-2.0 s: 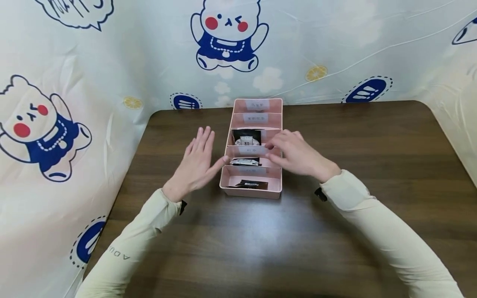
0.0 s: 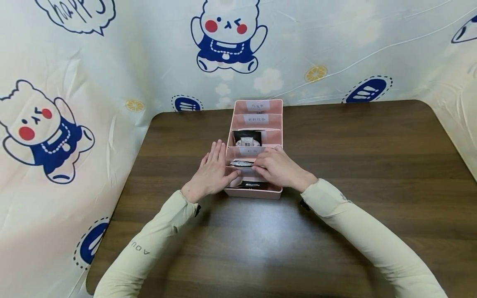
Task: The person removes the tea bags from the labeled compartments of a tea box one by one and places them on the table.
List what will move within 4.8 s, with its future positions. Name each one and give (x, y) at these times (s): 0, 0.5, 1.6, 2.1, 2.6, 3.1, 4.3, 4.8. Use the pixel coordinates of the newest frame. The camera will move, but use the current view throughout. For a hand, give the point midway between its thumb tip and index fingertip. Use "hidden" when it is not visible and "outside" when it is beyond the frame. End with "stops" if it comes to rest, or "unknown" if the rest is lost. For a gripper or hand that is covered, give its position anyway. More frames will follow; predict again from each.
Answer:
dark tea bag with orange label: hidden (246, 163) (255, 153) (261, 150) (264, 144) (273, 136) (308, 126) (306, 126)
right hand: (246, 170) (248, 163) (259, 146) (262, 143) (265, 138) (277, 128) (313, 114) (309, 114)

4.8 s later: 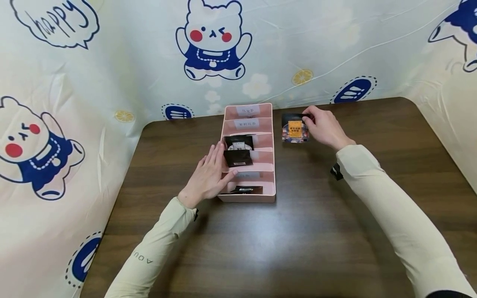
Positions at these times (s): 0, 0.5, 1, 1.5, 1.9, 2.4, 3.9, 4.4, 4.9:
right hand: (297, 116) (291, 116) (290, 117) (290, 117) (289, 117) (292, 119) (254, 125) (239, 152) (239, 155)

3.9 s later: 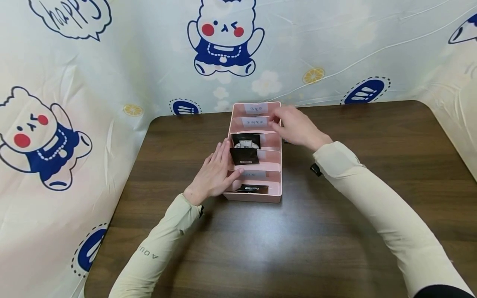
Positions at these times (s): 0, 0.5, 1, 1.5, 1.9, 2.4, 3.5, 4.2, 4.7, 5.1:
black and white tea bag: (245, 156) (245, 156) (244, 156) (244, 156) (245, 157) (247, 157) (258, 137) (287, 120) (310, 118) (321, 120)
right hand: (264, 123) (248, 150) (247, 153) (248, 152) (249, 153) (253, 151) (267, 130) (296, 116) (319, 114) (329, 116)

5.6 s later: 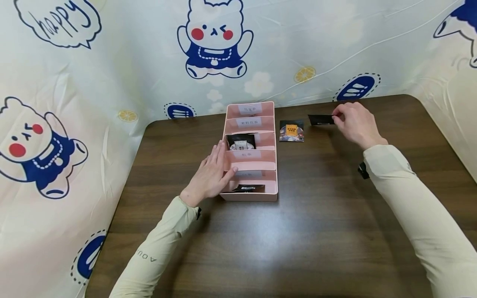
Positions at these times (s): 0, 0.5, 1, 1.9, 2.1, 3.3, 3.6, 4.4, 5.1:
right hand: (328, 117) (330, 125) (331, 131) (332, 132) (331, 133) (291, 118) (258, 127) (244, 137) (246, 134)

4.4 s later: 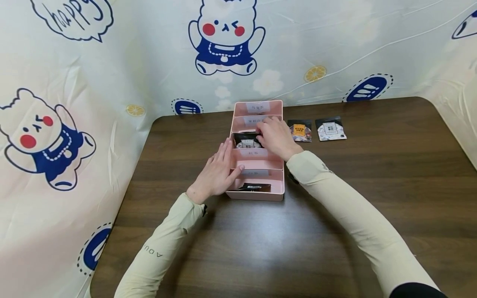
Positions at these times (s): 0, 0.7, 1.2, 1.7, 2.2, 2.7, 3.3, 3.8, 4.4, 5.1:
black and white tea bag: (247, 142) (251, 140) (256, 135) (264, 128) (289, 123) (319, 124) (349, 128) (362, 129) (364, 127) (367, 127)
right hand: (252, 135) (254, 133) (262, 126) (271, 115) (297, 107) (327, 110) (357, 112) (370, 113) (372, 112) (377, 115)

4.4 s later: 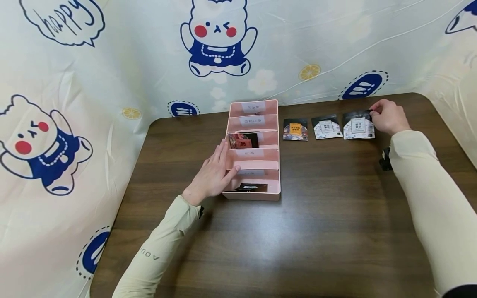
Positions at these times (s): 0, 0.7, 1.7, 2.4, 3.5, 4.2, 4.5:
right hand: (367, 110) (373, 112) (364, 111) (293, 112) (248, 139) stops

